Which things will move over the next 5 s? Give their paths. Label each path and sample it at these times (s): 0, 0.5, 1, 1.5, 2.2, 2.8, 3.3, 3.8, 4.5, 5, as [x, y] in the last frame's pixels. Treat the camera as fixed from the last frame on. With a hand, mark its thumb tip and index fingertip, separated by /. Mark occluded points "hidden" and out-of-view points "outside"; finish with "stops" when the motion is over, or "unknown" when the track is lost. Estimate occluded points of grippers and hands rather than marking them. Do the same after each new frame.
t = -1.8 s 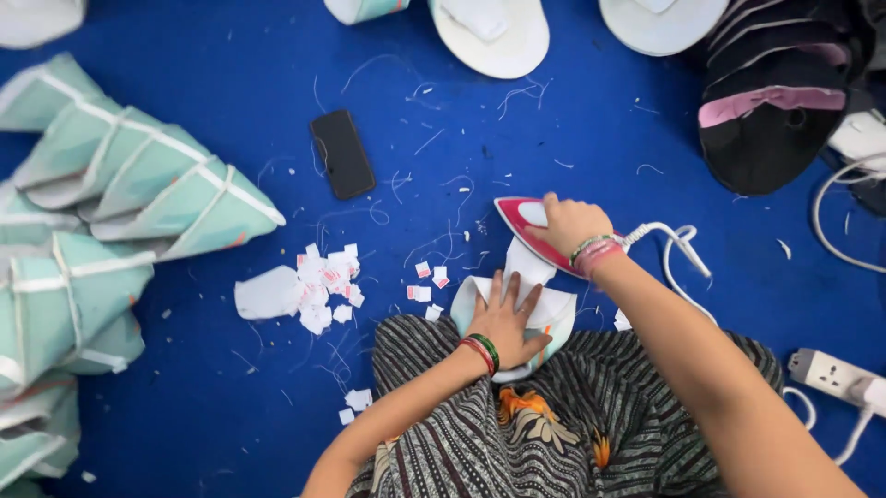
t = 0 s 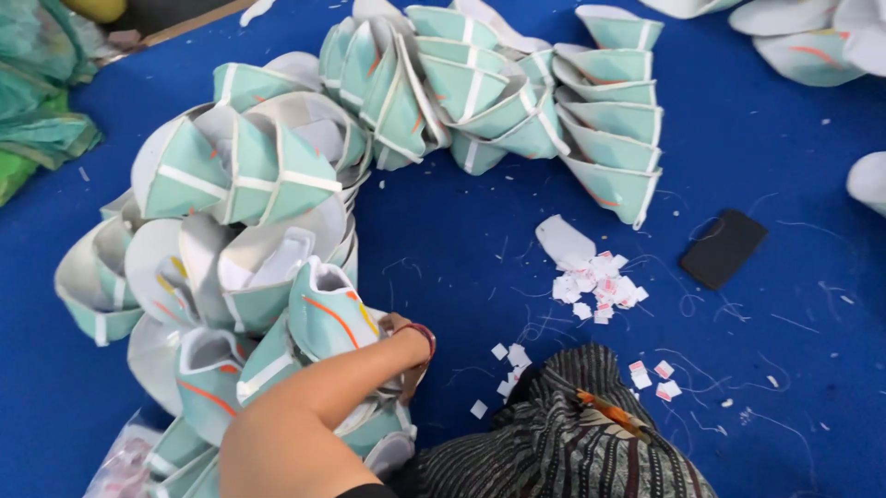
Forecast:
mint and white shoe upper: [332, 313] [337, 288] [770, 157] [858, 485] outside outside outside outside outside outside
left hand: [398, 406]/[402, 376] [453, 307]/[449, 308] [677, 224]/[692, 209] [730, 418]/[806, 426] outside [522, 322]/[527, 319] [501, 383]/[506, 372] [508, 363]/[514, 353] outside outside

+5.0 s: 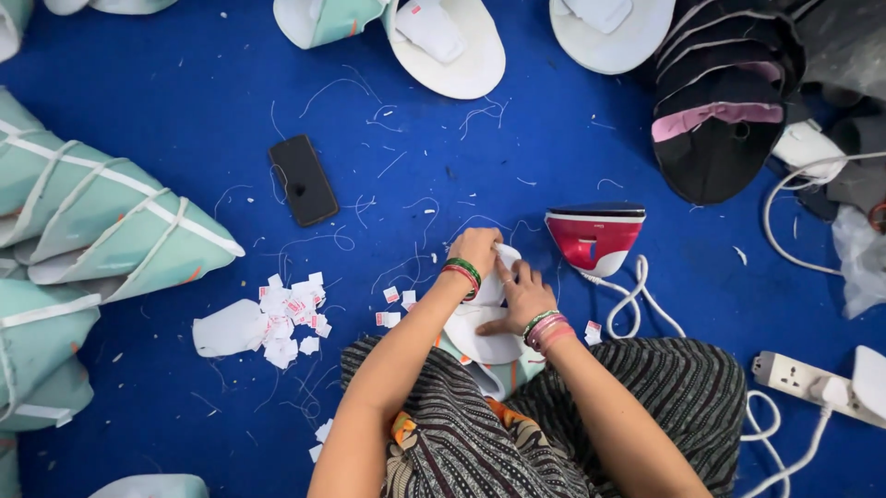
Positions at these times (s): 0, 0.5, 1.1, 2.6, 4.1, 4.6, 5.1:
red and white electric iron: [595, 237] [595, 237] [597, 237] [532, 258] [591, 269] [617, 256] [617, 256]
mint and white shoe upper: [491, 329] [493, 330] [497, 324] [482, 330] outside hidden hidden
mint and white shoe upper: [150, 488] [150, 488] [150, 488] [150, 488] [150, 488] [150, 488] [288, 353]
left hand: [489, 246]/[496, 241] [469, 286]/[490, 251] [470, 285]/[492, 250] [520, 357]/[500, 295] outside [216, 407]/[182, 400] [260, 432]/[244, 374]
right hand: [479, 336]/[500, 256] [481, 337]/[500, 257] [578, 273]/[606, 268] [500, 263]/[524, 245] [591, 280]/[615, 275] unknown

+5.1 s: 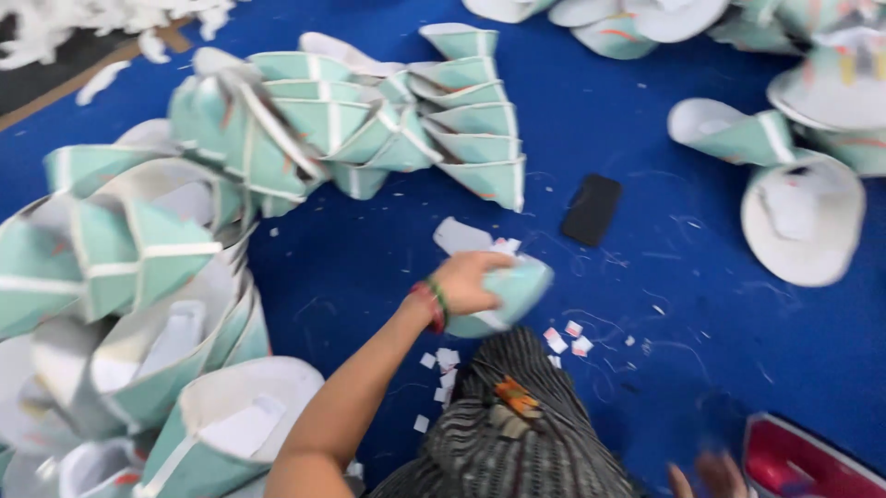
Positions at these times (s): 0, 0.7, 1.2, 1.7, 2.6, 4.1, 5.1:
red and white electric iron: [810, 462] [810, 462] [810, 462] [810, 462] [810, 462] [774, 445] [751, 412]
mint and white shoe upper: [501, 295] [722, 426] [683, 488] [651, 468] [617, 465] [634, 475] [624, 463]
small white label with red print: [573, 329] [573, 329] [573, 329] [584, 343] [701, 416] hidden hidden
left hand: [491, 303]/[511, 269] [705, 374]/[706, 351] [698, 422]/[696, 408] [587, 348]/[587, 337] [699, 411]/[703, 414] [657, 423]/[701, 417] outside/[678, 456]

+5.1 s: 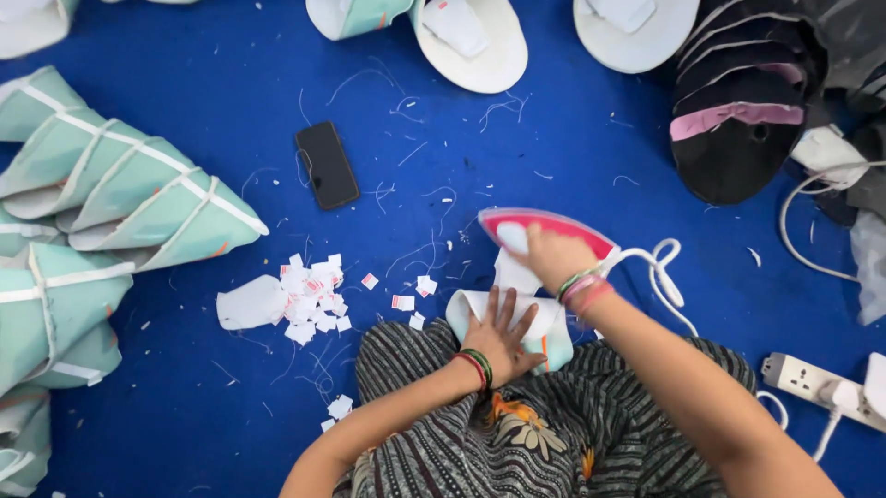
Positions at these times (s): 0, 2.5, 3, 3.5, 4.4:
red and white electric iron: [545, 243] [623, 221] [621, 239] stops
right hand: [512, 246]/[542, 231] [594, 241]/[616, 234] [605, 311]/[605, 307] [574, 326]/[575, 321] [627, 252]/[561, 241]

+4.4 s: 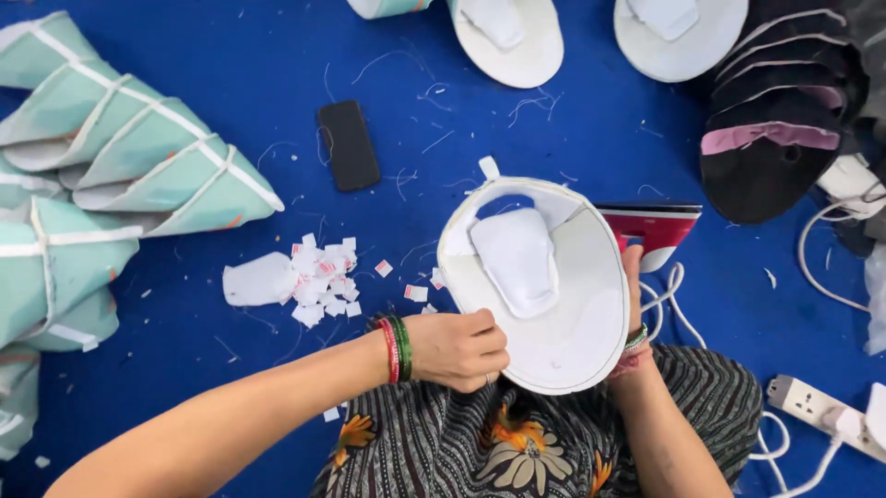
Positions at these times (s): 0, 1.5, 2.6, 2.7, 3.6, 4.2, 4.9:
mint and white shoe upper: [533, 281] [521, 297] [518, 311] [518, 311] [508, 328] [495, 333] [497, 331]
small white label with red print: hidden hidden hidden hidden [497, 262] [333, 255] hidden
left hand: [475, 365]/[464, 353] [409, 296]/[413, 286] [440, 283]/[443, 280] [439, 282]/[442, 282] [494, 264]/[494, 255] [327, 258]/[326, 248] [397, 296]/[393, 293]
right hand: [638, 246]/[569, 230] [521, 319]/[505, 279] [516, 323]/[502, 285] [516, 321]/[502, 284] [513, 334]/[514, 317] [518, 325]/[521, 311] [525, 318]/[526, 308]

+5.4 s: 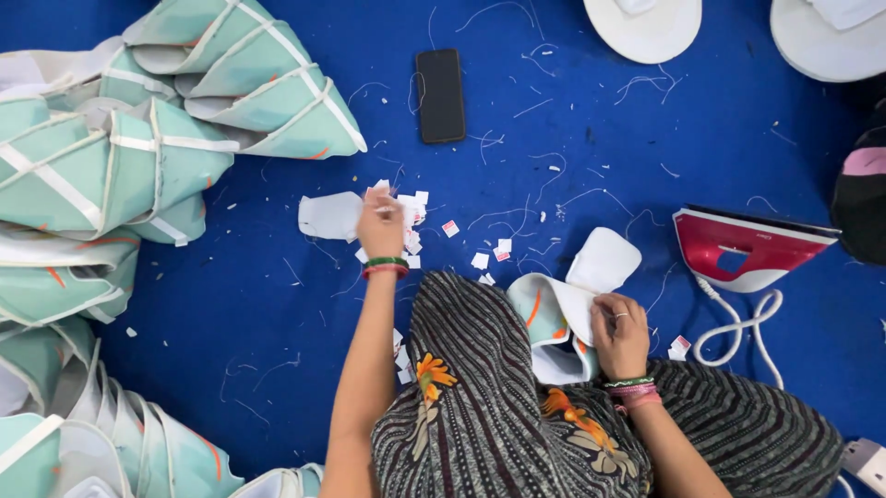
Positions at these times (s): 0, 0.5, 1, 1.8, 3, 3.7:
red and white electric iron: [749, 248] [749, 248] [749, 248] [749, 248] [680, 238] [651, 255]
mint and white shoe upper: [561, 315] [564, 313] [561, 317] [570, 314] [583, 316] [569, 311]
small white label with red print: [480, 260] [484, 258] [487, 243] hidden [606, 249] hidden
left hand: [402, 207]/[393, 194] [482, 252]/[484, 250] [480, 240]/[484, 238] [613, 245]/[620, 243] [570, 270]/[601, 245] [603, 350]/[608, 294]
right hand: [596, 311]/[600, 302] [600, 307]/[603, 299] [594, 307]/[599, 299] [573, 297]/[611, 260] [667, 230]/[710, 225] [602, 236]/[641, 230]

